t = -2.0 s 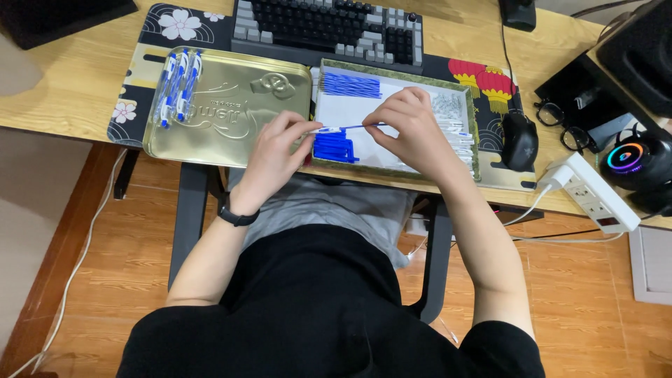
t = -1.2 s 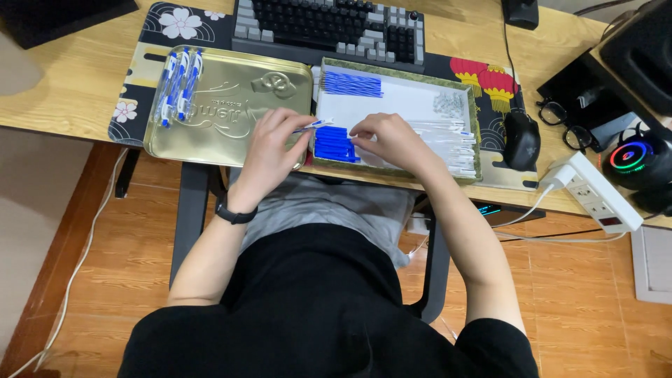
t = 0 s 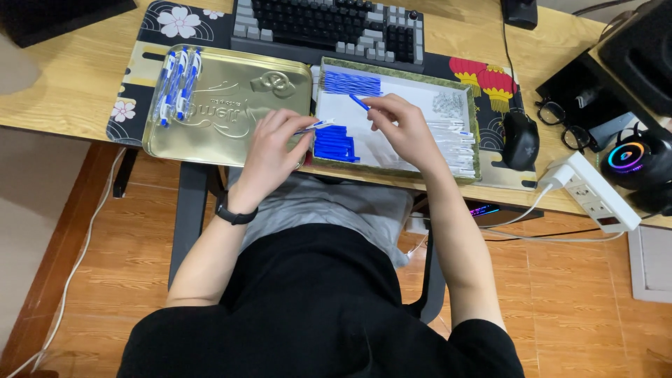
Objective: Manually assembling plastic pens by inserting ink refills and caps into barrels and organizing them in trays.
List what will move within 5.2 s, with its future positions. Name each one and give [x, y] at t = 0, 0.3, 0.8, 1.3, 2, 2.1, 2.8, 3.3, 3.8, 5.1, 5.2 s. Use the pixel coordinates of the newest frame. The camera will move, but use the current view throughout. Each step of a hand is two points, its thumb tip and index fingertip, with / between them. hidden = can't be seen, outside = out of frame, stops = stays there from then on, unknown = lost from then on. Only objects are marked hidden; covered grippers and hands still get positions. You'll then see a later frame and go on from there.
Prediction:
clear pen barrel with white clip: [301, 130] [303, 132] [309, 134] [316, 136] [316, 138] [317, 138] [323, 147] [326, 158] [336, 164] stops
blue pen cap: [359, 102] [380, 108] [374, 114] [362, 118] [360, 120] [361, 121] [358, 151] [360, 168] [373, 175] stops
left hand: [310, 135]/[317, 123] [311, 136]/[318, 124] [314, 138]/[322, 126] [316, 141]/[325, 130] [318, 142]/[328, 131] [318, 141]/[328, 131] [323, 144]/[335, 142] [332, 157]/[342, 158] [343, 165]/[352, 161] stops
right hand: [371, 114]/[362, 102] [374, 122]/[373, 110] [368, 117]/[371, 106] [363, 117]/[364, 106] [358, 122]/[358, 114] [358, 123]/[358, 116] [355, 152]/[350, 144] [357, 175]/[355, 163] [378, 173]/[358, 167] [394, 161]/[355, 156] [383, 167]/[350, 163]

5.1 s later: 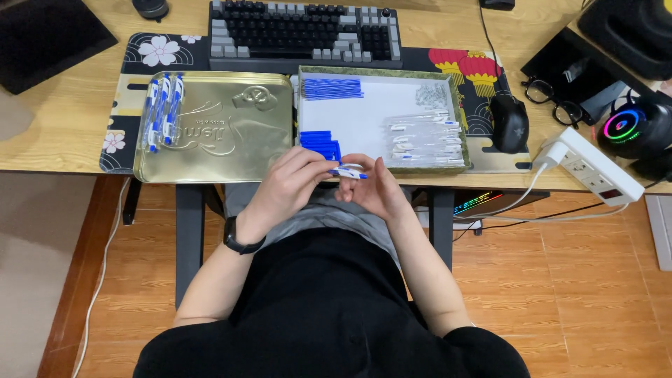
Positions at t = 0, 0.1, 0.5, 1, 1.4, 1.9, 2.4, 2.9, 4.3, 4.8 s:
clear pen barrel with white clip: [327, 170] [326, 173] [321, 173] [265, 125] [235, 114] [208, 114] [227, 120] [214, 118] hidden [186, 108]
blue pen cap: [362, 176] [363, 178] [359, 176] [293, 103] [236, 91] [188, 106] [207, 133] hidden hidden hidden
left hand: [331, 171]/[335, 167] [331, 170]/[334, 168] [330, 169]/[334, 166] [271, 134]/[271, 111] [246, 121]/[234, 102] [209, 112]/[196, 100] [216, 133]/[220, 120] [208, 131]/[210, 127] [199, 118]/[189, 119] [244, 127]/[241, 121]
right hand: [381, 160]/[342, 159] [370, 167]/[338, 167] [369, 163]/[343, 166] [388, 153]/[354, 148] [388, 160]/[363, 160] [377, 165]/[360, 168] [377, 165]/[363, 169] [377, 165]/[365, 169] [374, 170]/[361, 176] [438, 142]/[426, 143]

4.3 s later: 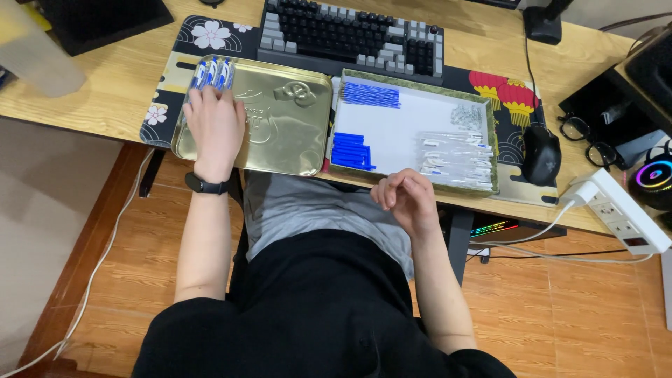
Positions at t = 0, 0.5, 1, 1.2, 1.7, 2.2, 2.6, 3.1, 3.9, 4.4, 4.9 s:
clear pen barrel with white clip: hidden hidden hidden hidden hidden hidden [457, 146] [421, 162] [360, 170] [345, 149] [346, 147]
left hand: [240, 104]/[230, 104] [284, 119]/[282, 113] [318, 135]/[327, 129] [318, 134]/[326, 130] [319, 134]/[326, 131] [319, 134]/[324, 132] [319, 135]/[326, 133] [359, 159]/[364, 138] [369, 175]/[379, 167] [351, 158]/[353, 147] [350, 157]/[354, 146]
right hand: [406, 180]/[392, 184] [475, 162]/[462, 161] [455, 138]/[452, 133] [450, 140]/[449, 134] [426, 144]/[424, 138] [425, 146]/[424, 139] [432, 142]/[429, 136] [398, 157]/[396, 148] [402, 148]/[398, 143] [467, 114]/[461, 121] [472, 117]/[473, 123]

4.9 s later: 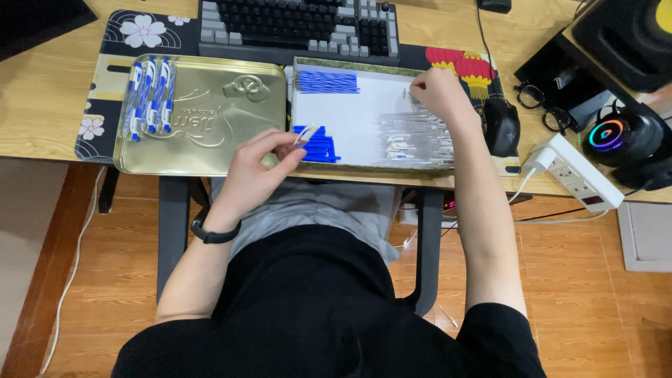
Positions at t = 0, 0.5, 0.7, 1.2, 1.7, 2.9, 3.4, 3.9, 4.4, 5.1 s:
clear pen barrel with white clip: [295, 143] [298, 143] [302, 146] [297, 144] [299, 146] [274, 131] [274, 131] [282, 134] [281, 132] [290, 140]
thin blue ink refill: hidden hidden hidden hidden hidden hidden [332, 77] [347, 103] [347, 119] [324, 129]
left hand: [301, 153]/[304, 140] [303, 154]/[306, 142] [305, 152]/[309, 141] [298, 149]/[302, 138] [299, 149]/[303, 141] [282, 138]/[282, 125] [281, 137]/[281, 125] [288, 140]/[290, 130] [285, 139]/[287, 128] [292, 144]/[297, 135]
right hand: [426, 95]/[428, 102] [396, 98]/[399, 100] [382, 97]/[385, 93] [355, 134]/[348, 125] [342, 138]/[334, 134] [344, 74]/[350, 78] [356, 74]/[358, 77] [384, 107]/[381, 101] [384, 117]/[379, 113] [353, 126]/[346, 122]

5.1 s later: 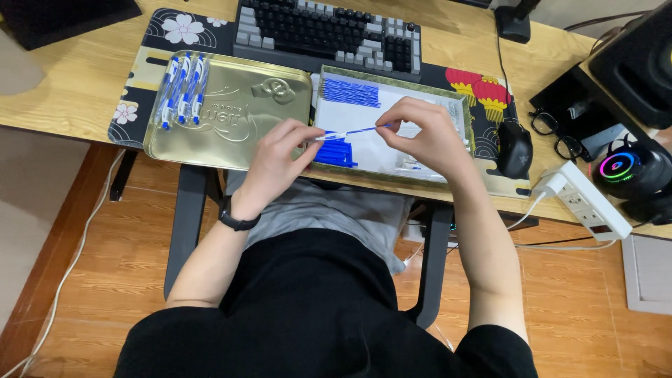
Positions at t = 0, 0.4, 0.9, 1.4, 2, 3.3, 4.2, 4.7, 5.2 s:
clear pen barrel with white clip: [317, 139] [311, 135] [302, 130] [305, 129] [302, 129] [308, 132] [314, 138] [329, 152] [336, 164]
thin blue ink refill: [352, 131] [308, 137] hidden hidden hidden hidden hidden hidden hidden
blue pen cap: hidden hidden hidden hidden [346, 96] [350, 113] [346, 140] [361, 156] [372, 172]
left hand: [319, 143]/[325, 135] [315, 141]/[319, 131] [311, 133]/[313, 125] [309, 134]/[313, 126] [308, 134]/[311, 125] [309, 136]/[314, 126] [313, 139]/[317, 134] [330, 152]/[336, 148] [344, 164]/[351, 160]
right hand: [379, 131]/[374, 126] [355, 129]/[347, 113] [341, 123]/[338, 120] [332, 126]/[334, 123] [348, 106]/[342, 95] [354, 111]/[354, 101] [339, 146]/[342, 137] [351, 163]/[349, 149] [378, 166]/[351, 162]

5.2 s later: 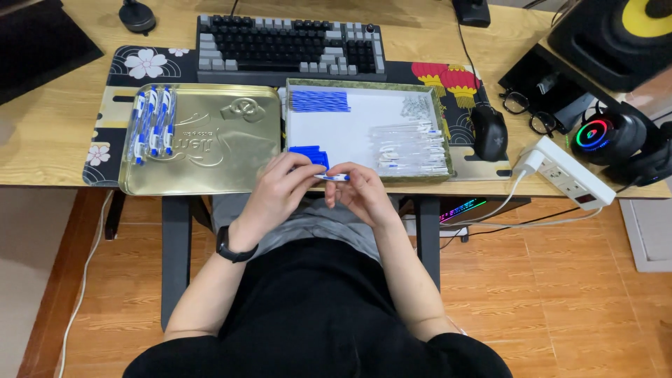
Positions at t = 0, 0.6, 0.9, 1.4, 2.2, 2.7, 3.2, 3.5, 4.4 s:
clear pen barrel with white clip: [310, 175] [309, 176] [312, 170] [309, 173] [312, 168] [310, 169] [299, 159] [249, 129] [206, 126]
blue pen cap: [346, 177] [346, 179] [348, 172] [348, 173] [349, 170] [346, 172] [334, 158] [268, 107] [224, 103]
left hand: [317, 175]/[323, 170] [318, 176]/[324, 171] [317, 173]/[324, 165] [315, 173]/[321, 169] [315, 170]/[320, 164] [317, 172]/[322, 154] [301, 161]/[307, 155] [252, 135]/[247, 119] [212, 128]/[218, 127]
right hand: [352, 171]/[326, 170] [352, 169]/[327, 171] [361, 163]/[321, 159] [357, 164]/[323, 167] [361, 160]/[322, 158] [352, 164]/[324, 164] [368, 155]/[338, 141] [372, 163]/[344, 152] [357, 166]/[341, 169]

